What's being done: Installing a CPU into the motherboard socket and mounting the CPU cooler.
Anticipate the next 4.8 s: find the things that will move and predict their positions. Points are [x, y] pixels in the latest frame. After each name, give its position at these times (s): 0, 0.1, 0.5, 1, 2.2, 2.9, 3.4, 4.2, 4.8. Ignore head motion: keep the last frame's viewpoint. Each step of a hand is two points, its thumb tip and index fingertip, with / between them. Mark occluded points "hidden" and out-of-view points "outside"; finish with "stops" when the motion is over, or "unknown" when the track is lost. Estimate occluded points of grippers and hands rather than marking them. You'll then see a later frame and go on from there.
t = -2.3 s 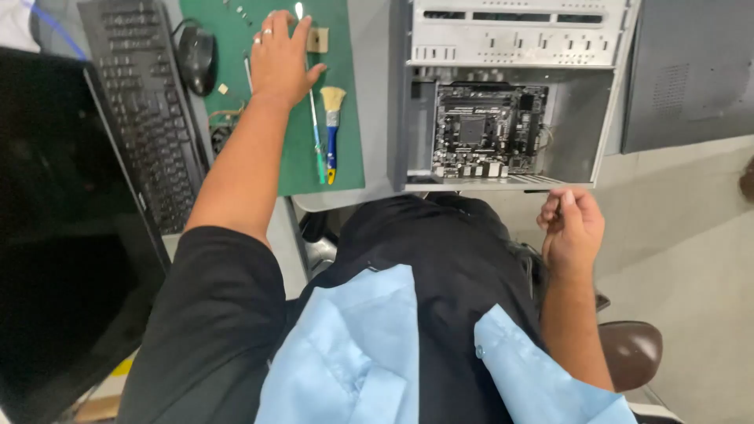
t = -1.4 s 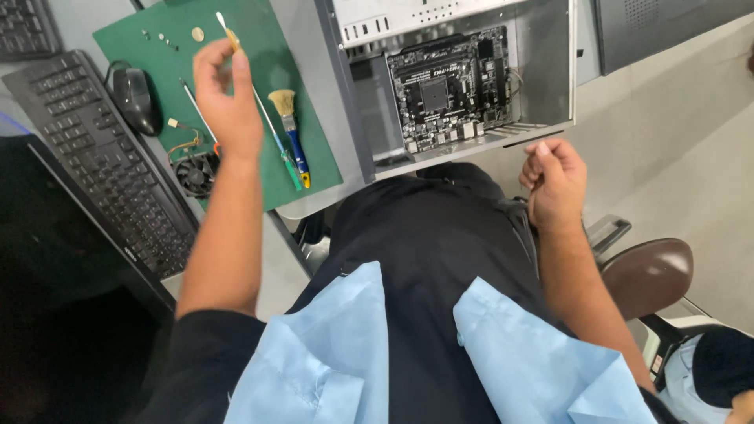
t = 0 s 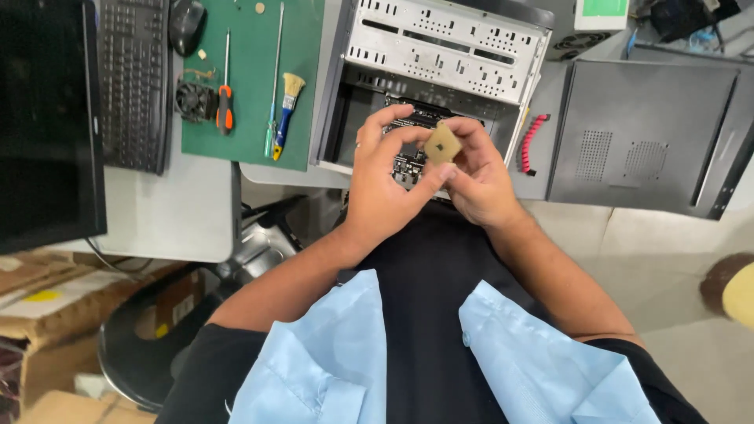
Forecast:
square CPU chip: [442, 145] [454, 150] [483, 162] [481, 185] hidden [410, 166] [410, 159] [379, 166] [462, 142]
left hand: [452, 169]/[433, 138] [452, 171]/[441, 145] [476, 205]/[462, 146] [474, 197]/[489, 165] [405, 173]/[408, 170] [408, 192]/[413, 137] [405, 176]/[415, 129] [372, 177]/[376, 144] [360, 158]/[365, 135]
right hand: [441, 168]/[444, 128] [460, 173]/[451, 127] [500, 177]/[462, 140] [495, 196]/[468, 170] [412, 193]/[396, 174] [408, 182]/[415, 151] [414, 170]/[423, 141] [386, 178]/[389, 148] [460, 154]/[466, 143]

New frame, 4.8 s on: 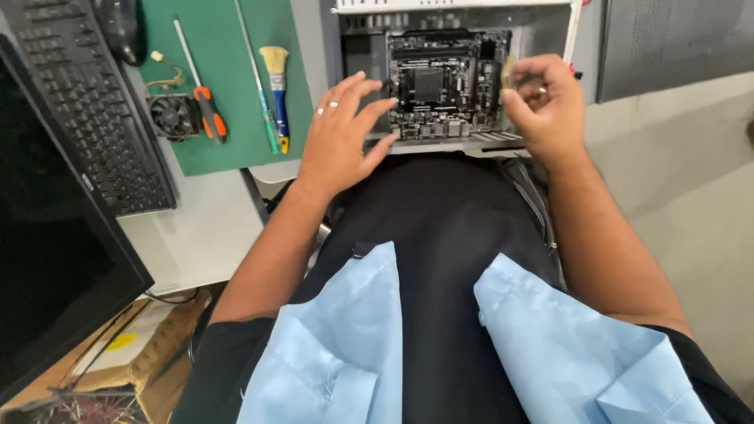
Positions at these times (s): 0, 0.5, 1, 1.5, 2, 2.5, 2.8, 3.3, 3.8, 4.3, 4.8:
square CPU chip: [508, 74] [440, 89] [425, 91] [428, 89] stops
left hand: [394, 133]/[393, 104] [391, 130]/[388, 117] stops
right hand: [508, 91]/[514, 74] [445, 104]/[442, 74] [433, 108]/[429, 78] [432, 108]/[435, 76] [432, 106]/[435, 75] [434, 108]/[437, 75] [433, 108]/[438, 76] [433, 105]/[438, 75] [433, 105]/[436, 73] [435, 105]/[437, 72] [443, 98]/[438, 66]

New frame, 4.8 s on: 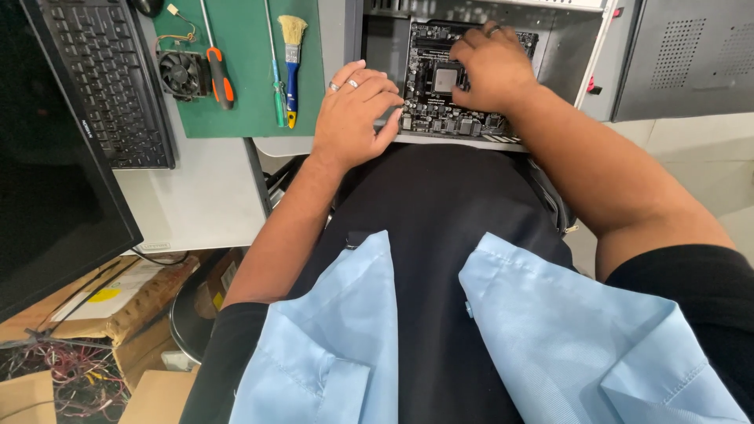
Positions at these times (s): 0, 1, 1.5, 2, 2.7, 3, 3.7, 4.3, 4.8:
right hand: [456, 91]/[456, 57] [463, 92]/[473, 79] [472, 67]/[476, 66] [445, 94]/[455, 56] [447, 97]/[459, 60] [447, 97]/[458, 64] stops

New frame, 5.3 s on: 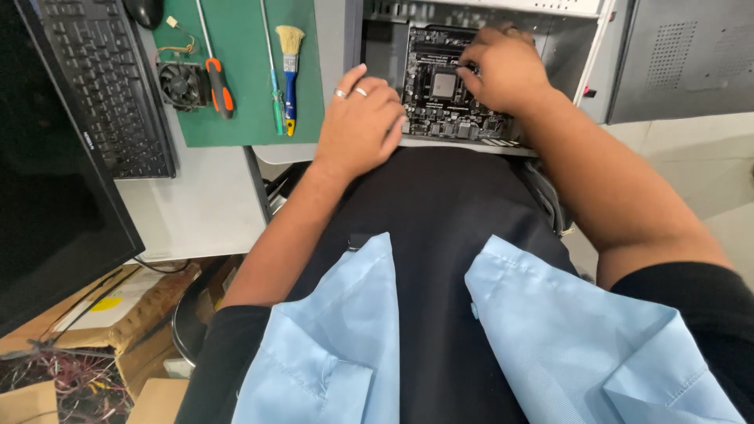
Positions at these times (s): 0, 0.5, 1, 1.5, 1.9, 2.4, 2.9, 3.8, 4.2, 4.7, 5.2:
left hand: [402, 118]/[397, 117] [442, 128]/[448, 111] [438, 133]/[433, 123] [443, 132]/[434, 122] stops
right hand: [461, 72]/[464, 64] [481, 85]/[461, 68] [478, 84]/[459, 80] [475, 95]/[459, 89] [473, 96]/[457, 95] [473, 94]/[458, 95] [473, 97]/[457, 101] [469, 108]/[451, 108] [469, 112]/[449, 109] [467, 112]/[448, 110] [472, 108]/[454, 104]

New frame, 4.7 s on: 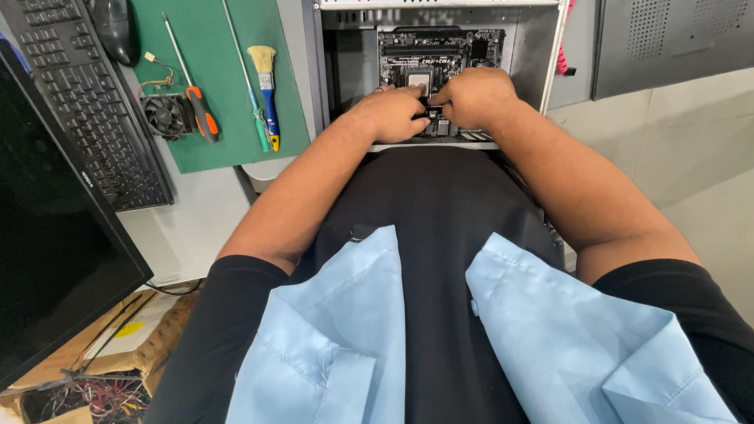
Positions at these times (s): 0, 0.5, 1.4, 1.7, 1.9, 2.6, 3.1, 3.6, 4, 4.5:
left hand: [427, 122]/[423, 116] [427, 121]/[419, 119] [424, 116]/[420, 98] [424, 114]/[419, 98] [428, 113]/[411, 114] [214, 38]/[234, 71] outside outside outside/[215, 12] [220, 81]/[234, 91]
right hand: [448, 103]/[429, 103] [451, 99]/[434, 97] [446, 85]/[444, 90] [445, 87]/[445, 96] [445, 82]/[442, 84] [459, 117]/[452, 114] [475, 124]/[464, 111] [470, 119]/[462, 113] [471, 117]/[465, 114] [247, 127]/[267, 120]

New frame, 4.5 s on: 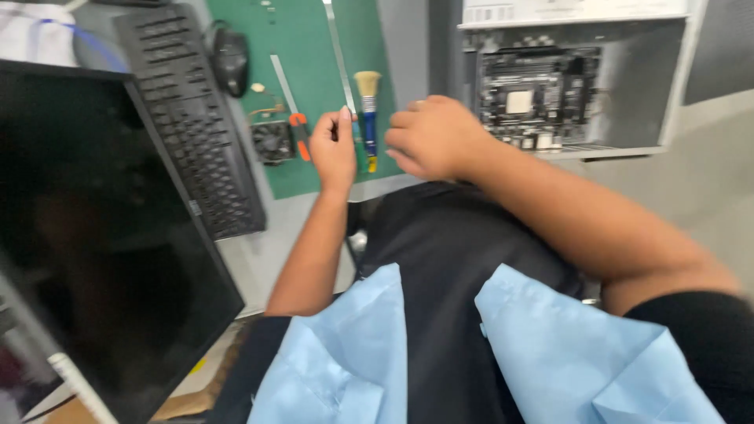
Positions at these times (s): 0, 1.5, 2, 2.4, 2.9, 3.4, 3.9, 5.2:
blue and yellow paintbrush: [369, 119] [603, 77] [508, 88] [532, 68] [503, 79] [601, 67] [496, 92] [548, 105]
left hand: [344, 112]/[353, 120] [458, 120]/[450, 140] [507, 162]/[487, 167] [510, 159]/[490, 163] stops
right hand: [389, 151]/[404, 144] [598, 68]/[594, 75] [501, 85]/[496, 86] [529, 66]/[522, 65] [496, 78]/[486, 74] [597, 60]/[591, 69] [497, 102]/[483, 84] [534, 111]/[519, 98]

